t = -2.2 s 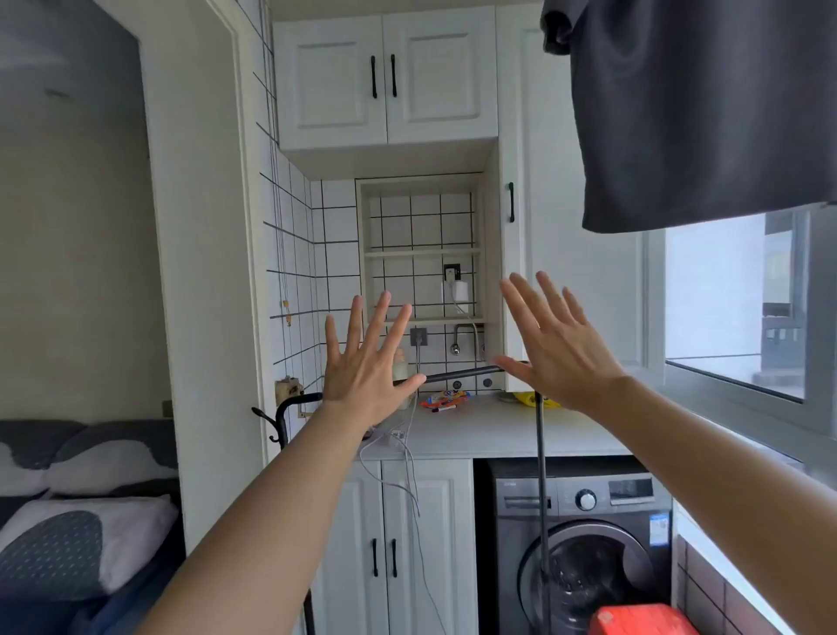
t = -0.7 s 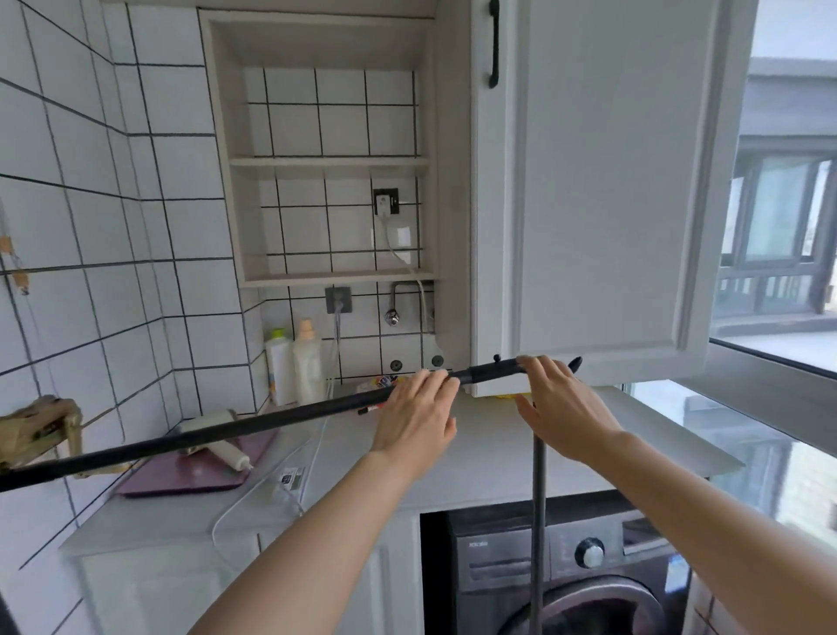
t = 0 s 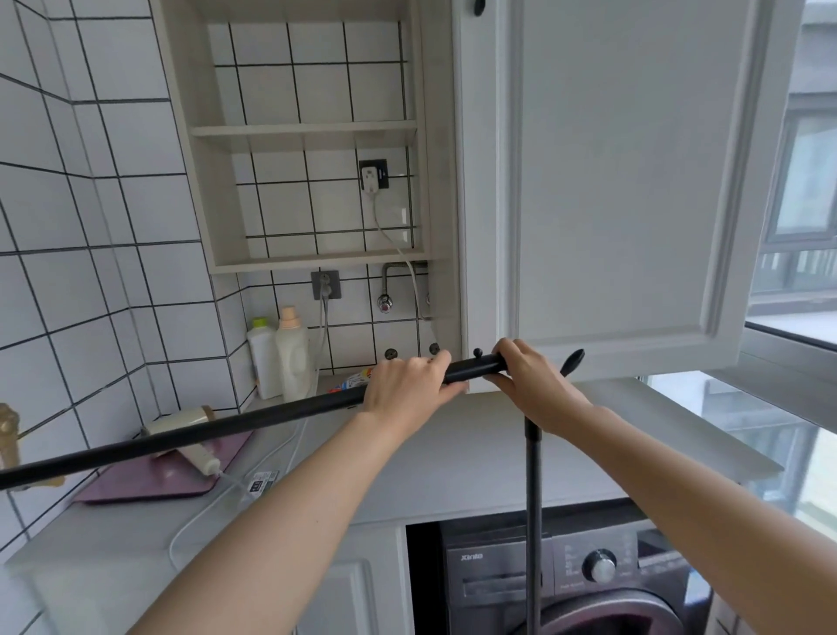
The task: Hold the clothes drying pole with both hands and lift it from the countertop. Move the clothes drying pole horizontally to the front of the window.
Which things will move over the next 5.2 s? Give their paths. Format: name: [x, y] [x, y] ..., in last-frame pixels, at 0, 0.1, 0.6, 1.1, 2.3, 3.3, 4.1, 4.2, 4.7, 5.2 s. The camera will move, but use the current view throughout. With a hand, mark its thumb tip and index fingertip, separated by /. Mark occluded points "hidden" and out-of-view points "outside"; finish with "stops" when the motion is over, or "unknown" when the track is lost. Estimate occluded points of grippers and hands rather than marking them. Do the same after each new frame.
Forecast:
black metal clothes drying rack: [288, 412] [286, 412] [233, 438] [91, 554] hidden hidden hidden hidden hidden hidden
left hand: [465, 382]/[436, 369] [463, 382]/[433, 368] [450, 407]/[420, 387] [458, 546]/[403, 497] unknown
right hand: [488, 373]/[503, 368] [488, 371]/[502, 368] [482, 392]/[504, 394] [543, 525]/[595, 525] unknown

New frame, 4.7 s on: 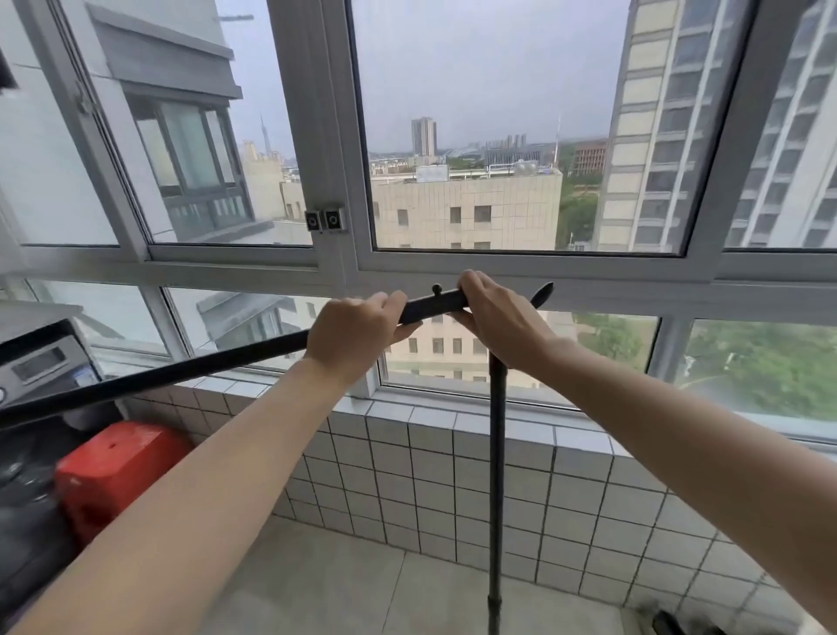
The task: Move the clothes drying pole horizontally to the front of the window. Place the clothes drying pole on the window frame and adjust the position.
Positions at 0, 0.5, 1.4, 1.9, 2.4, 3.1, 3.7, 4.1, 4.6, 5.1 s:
black metal clothes drying rack: [262, 350] [444, 331] [587, 297] [557, 301] [522, 312] [478, 316] [480, 301] [488, 279] [470, 273] [453, 272]
left hand: [418, 315]/[386, 310] [578, 304]/[547, 298] [724, 281]/[701, 271] [690, 290]/[680, 274] [528, 320]/[519, 296] [281, 376]/[282, 323] [309, 330]/[317, 318] [344, 294]/[348, 288] [346, 288]/[349, 282] [334, 286]/[332, 284]
right hand: [450, 305]/[469, 300] [610, 293]/[627, 289] [757, 273]/[771, 269] [759, 279]/[753, 254] [591, 309]/[580, 284] [337, 353]/[341, 331] [342, 319]/[358, 310] [369, 286]/[383, 282] [364, 278]/[379, 276] [349, 278]/[363, 277]

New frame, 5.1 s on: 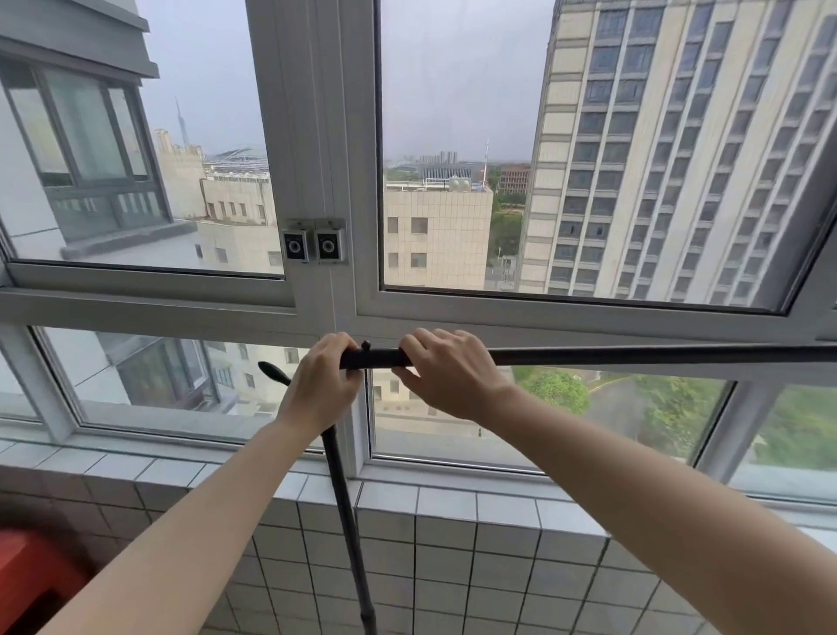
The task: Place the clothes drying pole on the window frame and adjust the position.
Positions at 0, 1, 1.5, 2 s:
black metal clothes drying rack: [575, 355] [642, 356] [679, 349] [670, 352]
left hand: [355, 365]/[355, 363] [565, 373]/[555, 348] [616, 361]/[604, 350] [583, 370]/[586, 338]
right hand: [394, 361]/[411, 355] [695, 363]/[697, 346] [755, 349]/[748, 338] [741, 360]/[739, 339]

